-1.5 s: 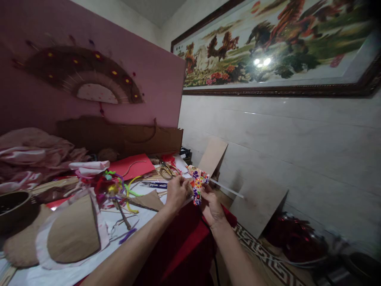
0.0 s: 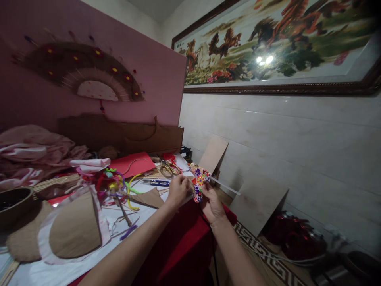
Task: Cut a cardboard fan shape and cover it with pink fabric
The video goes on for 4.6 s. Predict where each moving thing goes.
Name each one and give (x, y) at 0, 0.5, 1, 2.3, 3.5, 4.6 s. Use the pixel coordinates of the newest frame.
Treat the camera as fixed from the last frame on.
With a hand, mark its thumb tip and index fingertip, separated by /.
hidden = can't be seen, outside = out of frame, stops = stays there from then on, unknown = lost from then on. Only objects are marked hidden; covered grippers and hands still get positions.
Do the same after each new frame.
left hand: (187, 179)/(188, 184) (194, 180)/(193, 182) (188, 175)/(188, 182) (189, 177)/(190, 182) (190, 182)/(190, 184) (197, 195)/(193, 200)

